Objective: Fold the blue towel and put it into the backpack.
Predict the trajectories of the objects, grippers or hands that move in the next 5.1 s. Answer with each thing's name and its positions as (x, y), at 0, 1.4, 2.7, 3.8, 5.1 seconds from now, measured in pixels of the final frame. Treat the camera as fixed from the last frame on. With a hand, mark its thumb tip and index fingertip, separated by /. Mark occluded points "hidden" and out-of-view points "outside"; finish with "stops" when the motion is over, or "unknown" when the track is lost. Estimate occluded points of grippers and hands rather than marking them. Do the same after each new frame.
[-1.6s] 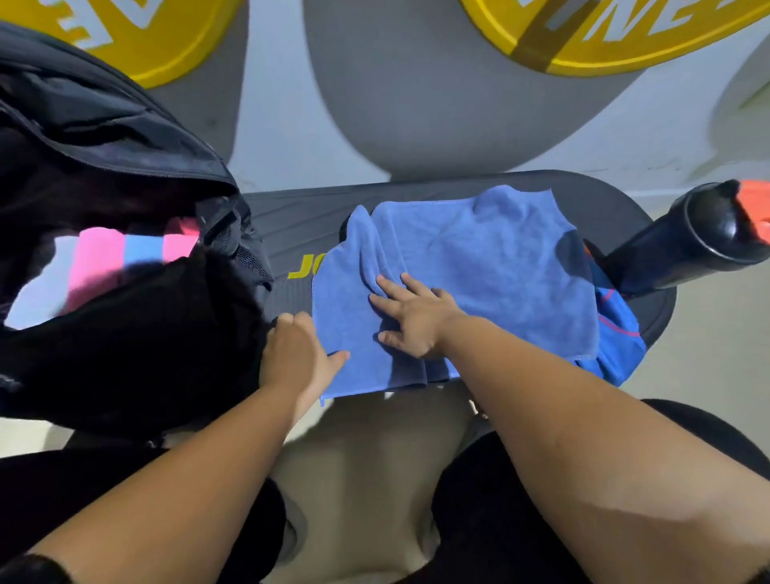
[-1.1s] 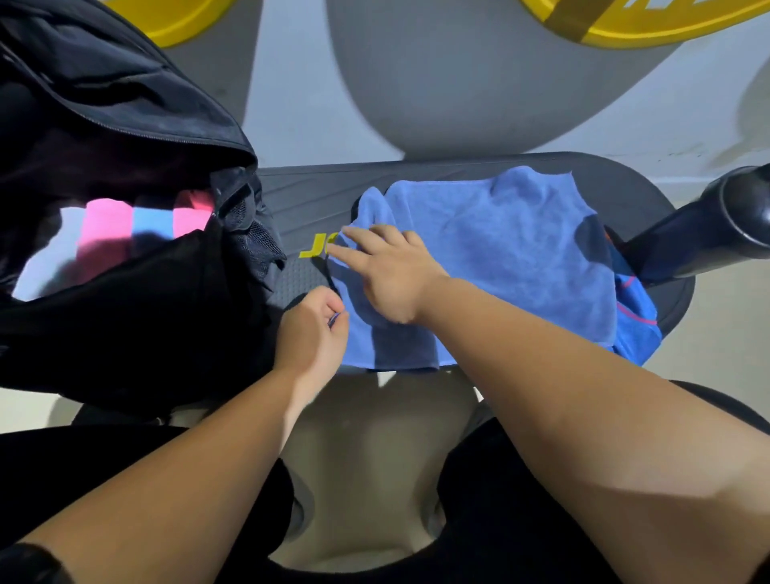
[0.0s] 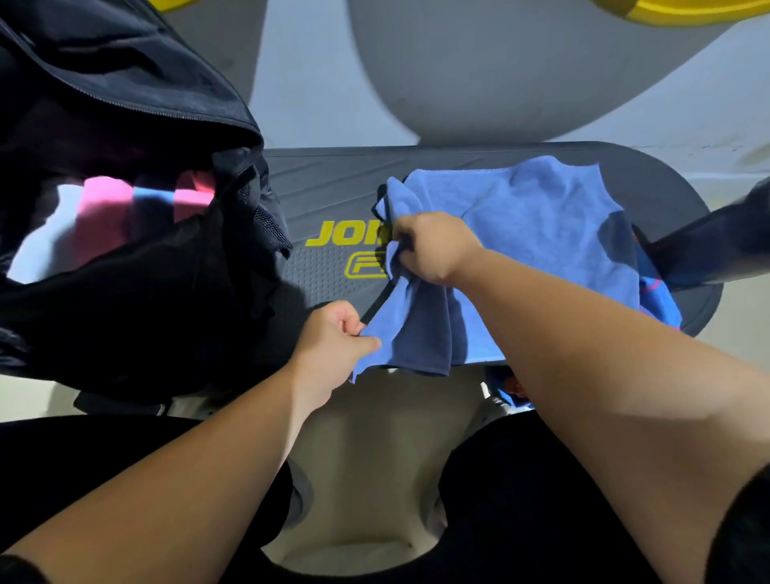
blue towel: (499, 259) (478, 271) (498, 270) (421, 276) (419, 271)
left hand: (373, 345)/(348, 334) (423, 308)/(417, 290) (417, 283)/(394, 297) (353, 300)/(356, 297) (451, 341)/(453, 348)
right hand: (405, 250)/(396, 242) (439, 141)/(444, 144) (432, 225)/(420, 199) (359, 231)/(359, 209) (431, 234)/(430, 204)

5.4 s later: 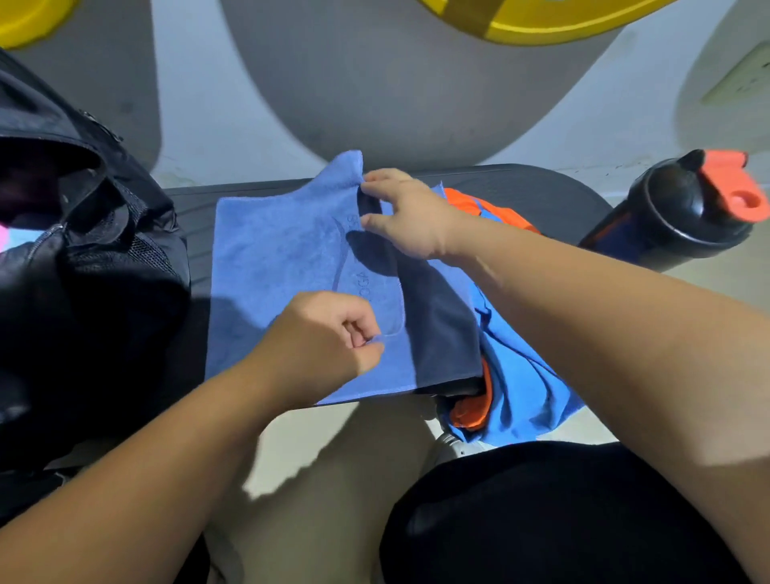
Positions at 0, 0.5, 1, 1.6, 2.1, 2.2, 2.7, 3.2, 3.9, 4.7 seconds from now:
blue towel: (337, 279) (356, 298) (362, 293) (365, 299) (365, 298) (370, 304) (368, 302) (367, 301) (357, 288) (362, 338)
left hand: (375, 346)/(372, 346) (443, 364)/(443, 369) (481, 375)/(473, 365) (353, 282)/(328, 233) (318, 231)/(307, 200) (296, 215)/(291, 195) (277, 200)/(256, 194) (246, 199)/(246, 201) (222, 208)/(232, 213) (234, 380)/(236, 384)
right hand: (359, 220)/(360, 192) (428, 256)/(423, 232) (434, 246)/(439, 211) (373, 287)/(381, 231) (397, 217)/(399, 191) (416, 195)/(408, 188) (425, 191)/(437, 181) (434, 186)/(432, 180) (458, 196)/(455, 192) (494, 359)/(481, 361)

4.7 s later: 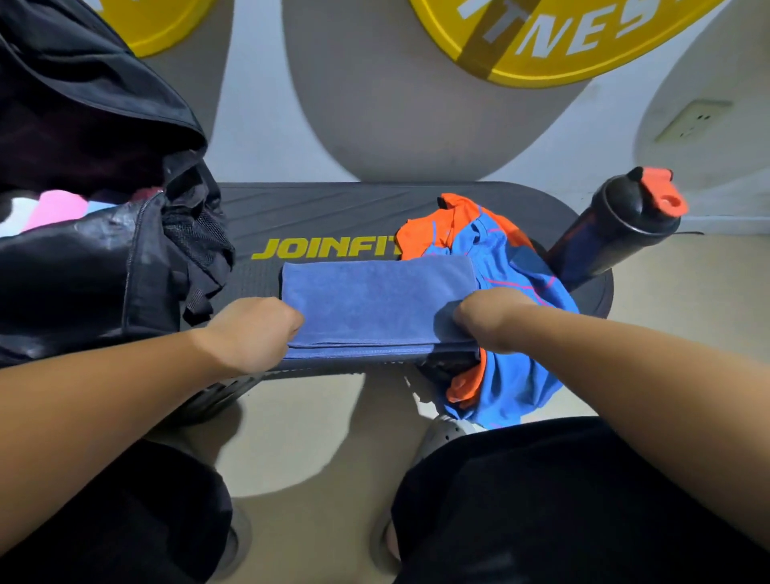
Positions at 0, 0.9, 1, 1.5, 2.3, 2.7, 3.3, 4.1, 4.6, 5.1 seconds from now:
blue towel: (380, 307) (372, 311) (373, 312) (376, 313) (347, 306) (363, 304) (404, 306) (402, 306) (394, 309) (380, 301)
left hand: (271, 337)/(274, 339) (342, 322)/(326, 271) (343, 322)/(326, 270) (312, 326)/(314, 293) (260, 303)/(278, 269) (329, 287)/(335, 240) (436, 300)/(439, 273) (421, 332)/(385, 268) (380, 320)/(342, 315) (345, 300)/(332, 294)
right hand: (487, 330)/(477, 332) (396, 314)/(419, 268) (394, 313)/(417, 268) (354, 314)/(375, 272) (324, 315)/(346, 271) (366, 262)/(363, 260) (452, 288)/(429, 260) (417, 309)/(420, 265) (397, 293)/(389, 257) (408, 279)/(421, 279)

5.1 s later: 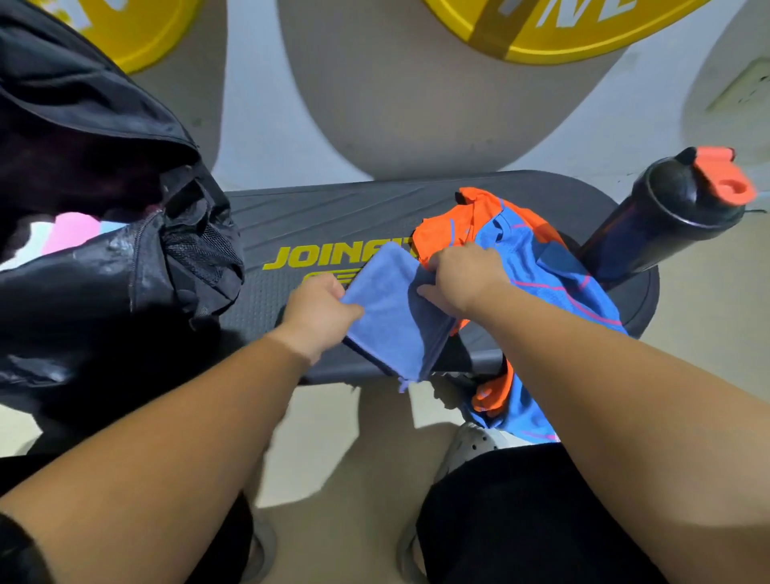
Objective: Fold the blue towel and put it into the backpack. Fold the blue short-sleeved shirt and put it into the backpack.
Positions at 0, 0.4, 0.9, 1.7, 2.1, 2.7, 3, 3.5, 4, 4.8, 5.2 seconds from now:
blue towel: (395, 309) (353, 312) (342, 308) (340, 325) (348, 320) (334, 325) (133, 278) outside outside outside outside
left hand: (357, 310)/(343, 305) (346, 321)/(333, 263) (334, 293)/(316, 281) (329, 334)/(332, 284) (340, 335)/(354, 293) (339, 343)/(367, 325) (174, 312)/(215, 294) outside outside (10, 282)/(26, 218) (5, 277)/(27, 218)
right hand: (423, 285)/(438, 284) (386, 295)/(405, 265) (374, 303)/(382, 273) (370, 325)/(375, 279) (371, 324)/(378, 276) (386, 330)/(398, 253) (268, 205)/(243, 127) outside outside outside (7, 78)/outside

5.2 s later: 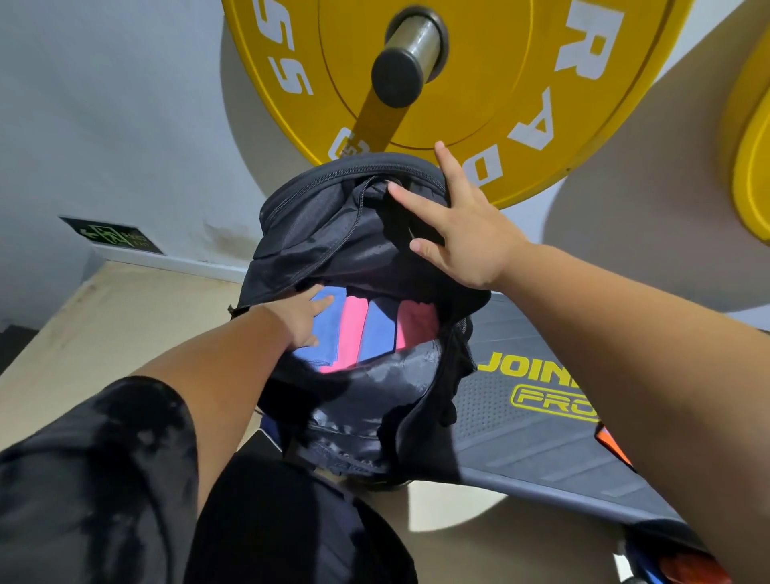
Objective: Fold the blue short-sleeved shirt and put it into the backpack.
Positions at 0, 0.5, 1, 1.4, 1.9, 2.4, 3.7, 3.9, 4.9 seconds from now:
blue towel: (321, 328) (344, 331) stops
blue short-sleeved shirt: outside outside (763, 477) (756, 486) outside outside (684, 473) (664, 468) (746, 475)
left hand: (313, 339)/(329, 295) (556, 376)/(557, 335) (691, 508)/(700, 462) (684, 497)/(676, 430) (717, 445)/(705, 381) (764, 421)/(749, 420) (632, 383)/(672, 367) (597, 350)/(643, 352) (659, 336)/(694, 359)
right hand: (413, 242)/(394, 184) (566, 348)/(557, 300) (745, 491)/(737, 446) (758, 502)/(751, 473) outside outside outside outside outside

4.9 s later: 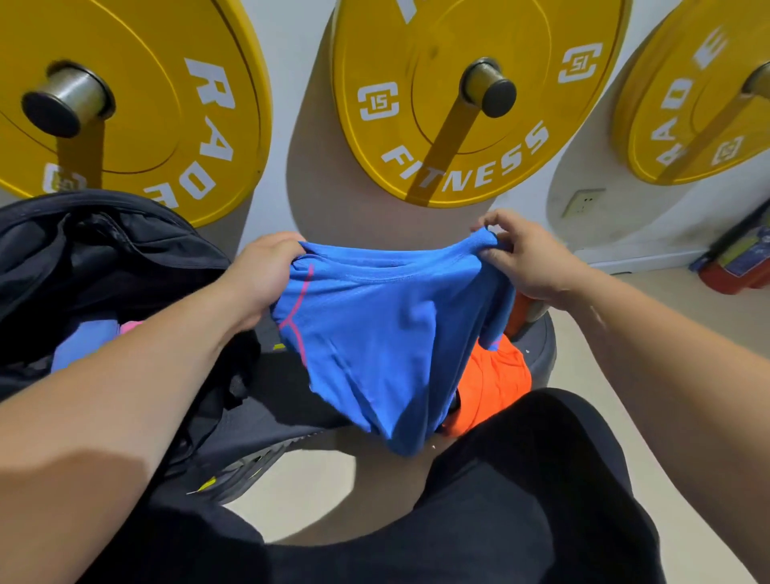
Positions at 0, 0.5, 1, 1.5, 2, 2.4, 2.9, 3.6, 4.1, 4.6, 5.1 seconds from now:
blue short-sleeved shirt: (391, 331) (394, 357) (384, 362) (377, 352) (377, 352) (377, 345) (375, 345) (380, 343) (363, 350) (362, 349) (363, 343)
left hand: (300, 259)/(309, 264) (285, 313)/(308, 313) (303, 283)/(293, 291) (307, 268)/(309, 267) (373, 294)/(361, 272) (410, 326)/(396, 295) (411, 326)/(397, 295) (391, 318)/(377, 286) (312, 318)/(293, 299) (278, 312)/(264, 311) (276, 277)/(280, 270)
right hand: (480, 251)/(475, 237) (489, 257)/(490, 298) (449, 270)/(457, 271) (420, 260)/(423, 259) (425, 262)/(440, 264) (450, 276)/(453, 280) (444, 284)/(464, 261) (440, 265)/(430, 250) (372, 312)/(393, 286) (352, 320)/(359, 294) (354, 320)/(359, 296)

